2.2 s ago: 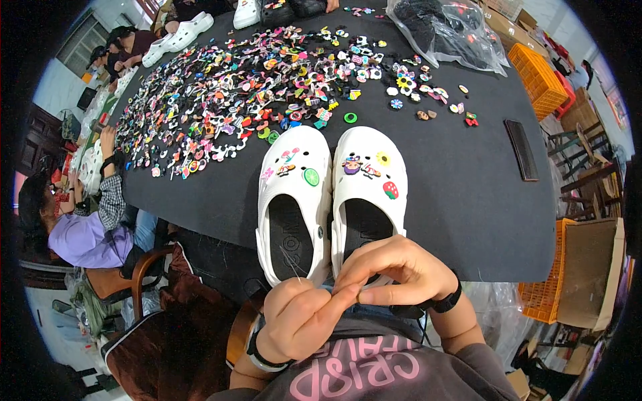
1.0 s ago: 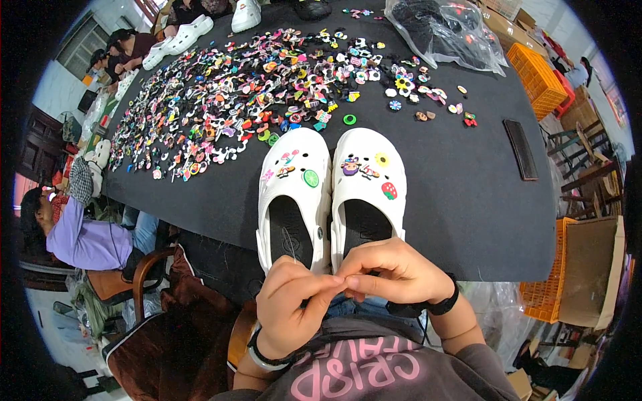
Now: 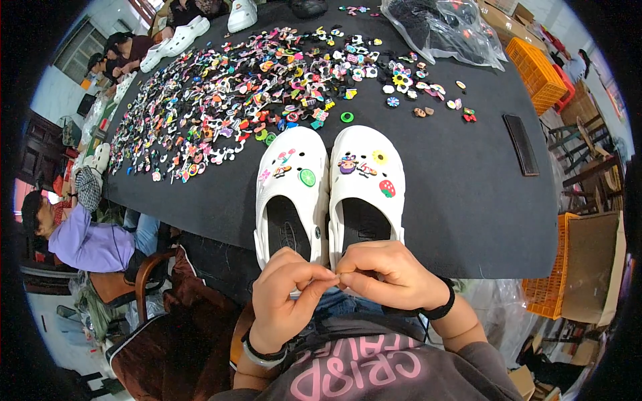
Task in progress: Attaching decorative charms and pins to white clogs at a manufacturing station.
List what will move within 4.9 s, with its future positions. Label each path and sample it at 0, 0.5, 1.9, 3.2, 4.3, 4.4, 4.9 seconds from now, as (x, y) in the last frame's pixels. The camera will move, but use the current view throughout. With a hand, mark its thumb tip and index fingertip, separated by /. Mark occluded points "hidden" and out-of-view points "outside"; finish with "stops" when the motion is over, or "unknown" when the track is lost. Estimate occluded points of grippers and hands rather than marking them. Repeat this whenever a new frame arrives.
thin clear plastic string: (292, 242) (290, 242) (290, 246) (332, 267) (327, 270) stops
left hand: (334, 279)/(327, 273) (333, 275)/(331, 274) (327, 280)/(321, 274) (326, 285)/(323, 275) (325, 279)/(323, 267) (325, 279)/(323, 267) (320, 277)/(322, 269)
right hand: (345, 281)/(345, 279) (345, 277)/(344, 276) (343, 279)/(336, 272) (351, 292)/(332, 273) (342, 276)/(337, 266) stops

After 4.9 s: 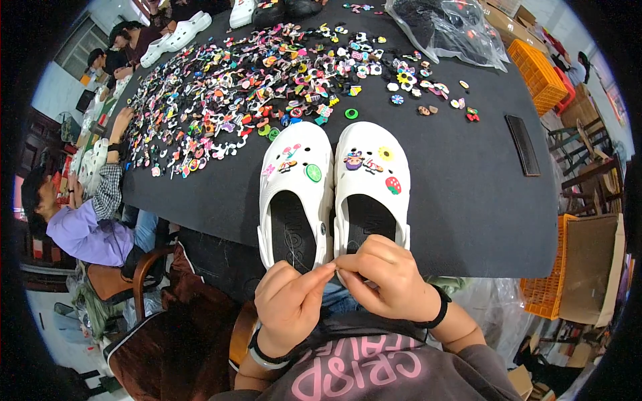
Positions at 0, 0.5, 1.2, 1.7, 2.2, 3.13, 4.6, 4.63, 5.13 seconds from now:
thin clear plastic string: (331, 264) (333, 267) (336, 269) (295, 263) (331, 262) hidden hidden hidden hidden
left hand: (325, 274)/(328, 266) (325, 277)/(326, 264) (326, 276)/(329, 270) (223, 281)/(217, 254) (196, 269)/(164, 241) (398, 334)/(410, 315) (185, 280)/(182, 277) (177, 277)/(178, 275) (287, 265)/(280, 232)
right hand: (348, 275)/(341, 263) (346, 275)/(344, 269) (347, 279)/(345, 272) (359, 292)/(358, 283) (478, 223)/(465, 219) (597, 285)/(594, 286) (409, 307)/(399, 291) (415, 302)/(405, 285) (409, 261)/(412, 226)

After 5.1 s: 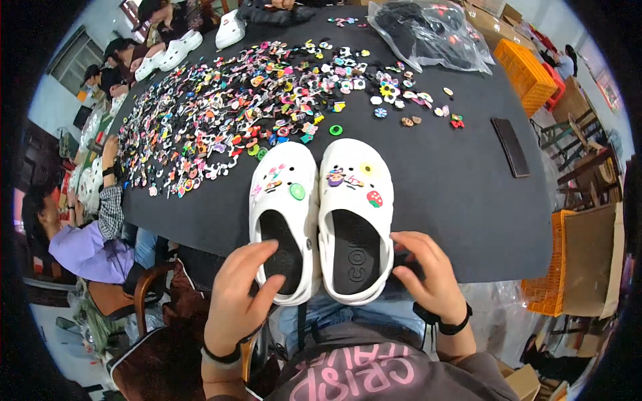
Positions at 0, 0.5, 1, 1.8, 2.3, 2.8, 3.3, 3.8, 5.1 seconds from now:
white clog: (284, 219) (277, 197) (269, 187) (271, 193) stops
white clog with strawberry charm: (356, 219) (335, 235) (298, 249) (267, 262) stops
pink cherry charm: (275, 170) (285, 167) (298, 170) (304, 189) (300, 194) (304, 200) (336, 136) hidden hidden
pink butterfly charm: (256, 190) (261, 175) (270, 158) (286, 168) (289, 172) (296, 177) (293, 174) (294, 172) (334, 128)
orange and white cartoon charm: (273, 186) (276, 181) (279, 177) (283, 185) (285, 192) (291, 195) (287, 192) (287, 193) (282, 200)
green lime slice charm: (297, 190) (294, 198) (284, 205) (273, 211) (275, 218) (277, 220) (274, 217) (273, 216) (269, 221)
purple-haired character charm: (335, 176) (320, 198) (306, 224) (277, 254) (280, 256) (282, 253) (278, 254) stops
orange and white cartoon charm: (353, 182) (332, 210) (309, 243) (270, 269) (273, 271) (274, 268) (270, 268) stops
yellow sunflower charm: (367, 168) (356, 202) (334, 250) (289, 286) (290, 287) (291, 286) (288, 286) stops
left hand: (276, 280)/(268, 249) (284, 264)/(276, 224) (242, 244)/(246, 218) (250, 235)/(242, 195) (250, 231)/(244, 202) (242, 227)/(249, 203) (251, 228)/(246, 200) (259, 230)/(247, 198) (260, 236)/(245, 205)
right hand: (396, 272)/(397, 238) (354, 326)/(351, 280) (314, 339)/(289, 304) (332, 202)/(322, 179) (306, 207)/(298, 191) (310, 211)/(308, 200) (334, 136)/(327, 136) (295, 178)/(289, 164) (328, 135)/(334, 121)

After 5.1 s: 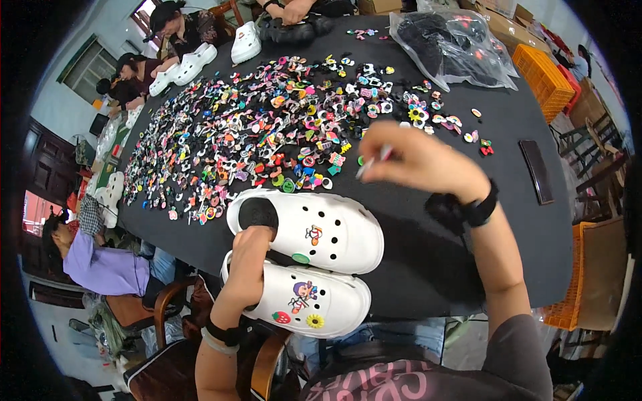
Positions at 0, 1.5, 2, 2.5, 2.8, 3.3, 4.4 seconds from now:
white clog: (303, 230) (301, 230) (303, 231) (308, 227) (309, 227) (309, 226) (300, 217)
pink butterfly charm: (369, 165) (388, 153) stops
orange and white cartoon charm: (313, 235) (322, 230) (323, 233) (402, 174) (417, 162) (412, 155) (412, 155)
purple-haired character charm: (305, 290) (312, 290) (313, 288) (311, 286) (306, 286) (310, 286) (318, 283)
orange and white cartoon charm: (297, 305) (303, 304) (304, 303) (303, 301) (298, 301) (301, 301) (309, 299)
left hand: (290, 271)/(275, 240) (286, 262)/(280, 234) (285, 262)/(282, 235) (285, 259)/(280, 231) (287, 263)/(278, 234) (285, 261)/(277, 233) (284, 255)/(283, 222)
right hand: (365, 176)/(370, 160) (335, 249)/(316, 225) (325, 239)/(321, 227) (404, 186)/(403, 165) (422, 162)/(418, 154) (404, 140)/(399, 129) (313, 254)/(306, 242)

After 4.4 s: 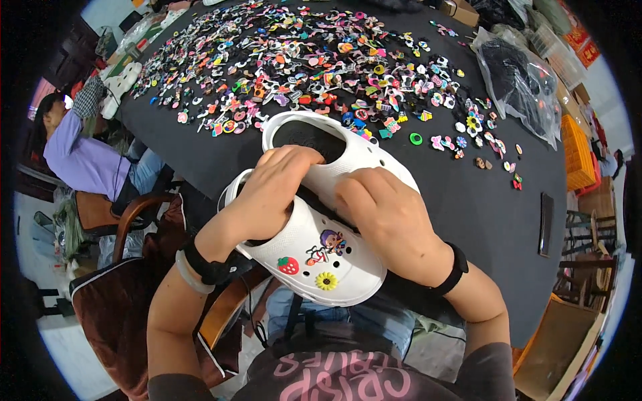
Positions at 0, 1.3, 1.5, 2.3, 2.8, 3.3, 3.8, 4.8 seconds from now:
white clog: (339, 163) (340, 164) (339, 165) (345, 173) (348, 172) (342, 169) (341, 171) (345, 176)
green lime slice charm: hidden (347, 196) (346, 198) (463, 173) (462, 170) stops
purple-haired character charm: (332, 241) (338, 240) (339, 241) (331, 237) (338, 235) (329, 242) (328, 251) (449, 173)
right hand: (346, 207)/(346, 191) (352, 207)/(356, 190) (356, 208)/(357, 191) (467, 174)/(467, 170) (447, 173)/(452, 154) (342, 258)/(333, 228) (334, 261)/(335, 244) (448, 175)/(450, 169)

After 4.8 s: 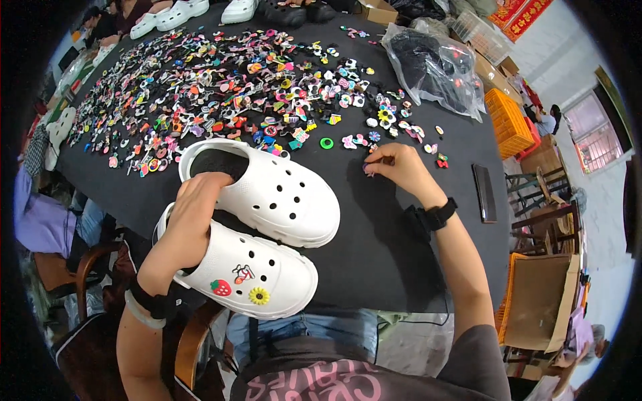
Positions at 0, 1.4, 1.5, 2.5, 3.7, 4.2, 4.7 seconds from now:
orange and white cartoon charm: (242, 274) (239, 289) (239, 290) (365, 185) stops
yellow sunflower charm: (259, 296) (274, 299) (274, 299) (266, 295) (283, 362) (397, 195) (380, 176)
right hand: (368, 171)/(369, 164) (265, 288)/(255, 279) (265, 289)/(255, 280) (371, 187)/(372, 175) (301, 359)/(290, 354) (402, 193)/(402, 189) (388, 167)/(389, 158)

